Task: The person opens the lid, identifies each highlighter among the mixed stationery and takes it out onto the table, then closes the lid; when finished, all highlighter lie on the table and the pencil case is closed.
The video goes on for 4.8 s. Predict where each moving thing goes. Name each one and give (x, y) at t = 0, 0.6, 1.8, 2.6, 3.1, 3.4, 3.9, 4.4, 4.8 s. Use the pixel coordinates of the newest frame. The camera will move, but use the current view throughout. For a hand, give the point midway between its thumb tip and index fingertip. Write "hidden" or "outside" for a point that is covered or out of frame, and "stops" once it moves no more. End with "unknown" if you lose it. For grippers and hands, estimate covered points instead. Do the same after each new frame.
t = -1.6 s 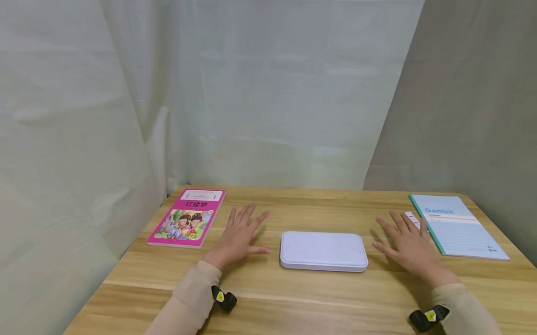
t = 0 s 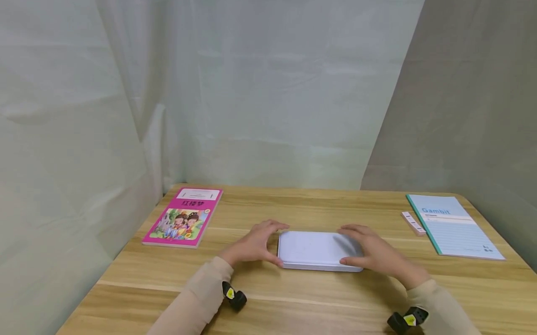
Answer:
right hand: (330, 247) (326, 249) (323, 252) stops

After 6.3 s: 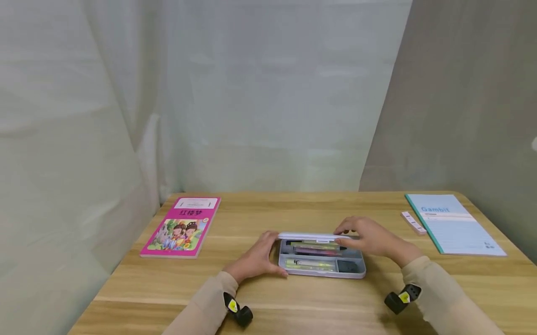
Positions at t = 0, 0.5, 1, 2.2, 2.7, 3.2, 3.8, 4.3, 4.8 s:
white hinged pencil case: (321, 255) (321, 249) (322, 247) stops
right hand: (326, 240) (329, 224) (331, 220) (329, 218) (327, 220) (327, 224) (324, 225) (324, 226) (326, 222)

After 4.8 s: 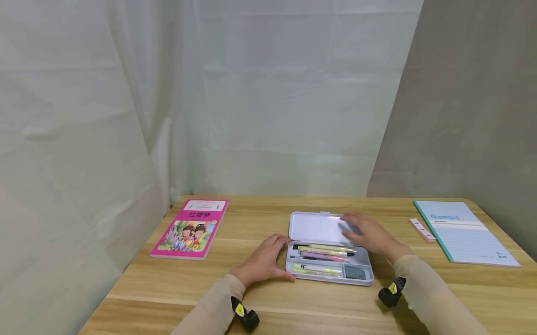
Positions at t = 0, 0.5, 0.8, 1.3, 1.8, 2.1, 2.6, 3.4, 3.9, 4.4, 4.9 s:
pale yellow highlighter: (331, 247) (331, 247) (331, 247) (331, 247) (331, 247) (331, 247) (331, 246) (331, 245) (335, 246) (346, 246) (360, 243)
right hand: (333, 226) (339, 224) (341, 231) (341, 241) (341, 248) (340, 250) (341, 251) (342, 251) (348, 251) (356, 254) (372, 254)

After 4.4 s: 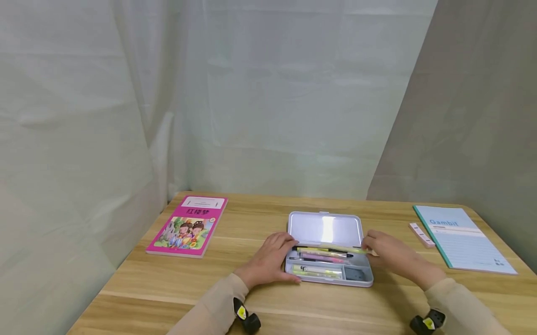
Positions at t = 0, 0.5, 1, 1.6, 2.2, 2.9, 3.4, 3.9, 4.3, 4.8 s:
pale yellow highlighter: (347, 248) (361, 246) (380, 255) (396, 258) (397, 258) (398, 257) (409, 257) stops
right hand: (356, 257) (373, 257) (394, 266) (410, 269) (408, 267) (404, 264) (400, 243) (382, 231) (363, 234) (339, 248)

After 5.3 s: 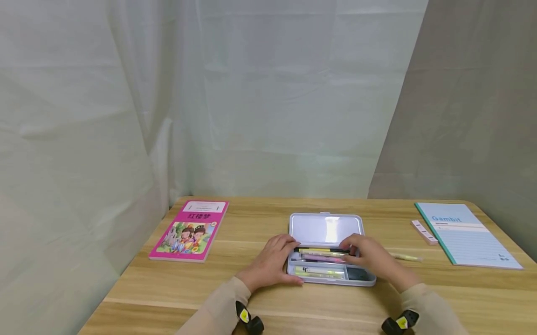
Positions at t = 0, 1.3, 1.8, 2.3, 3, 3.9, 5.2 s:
pale yellow highlighter: (324, 254) (324, 251) (332, 246) (346, 244) (364, 241) (393, 242) (397, 246)
right hand: (333, 255) (334, 253) (344, 249) (354, 245) (373, 243) (399, 244) (406, 249)

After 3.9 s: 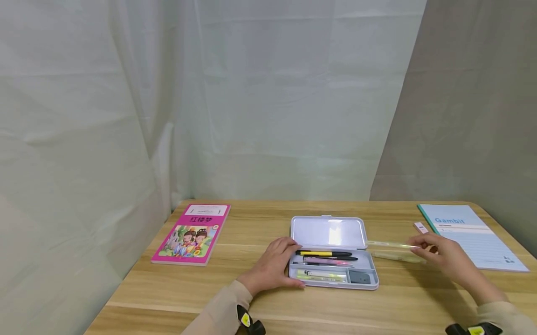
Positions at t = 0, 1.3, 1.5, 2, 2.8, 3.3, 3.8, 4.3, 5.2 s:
right hand: (401, 246) (409, 251) (409, 252) (408, 254) (409, 254) (408, 246) (397, 239) (382, 241) (346, 262)

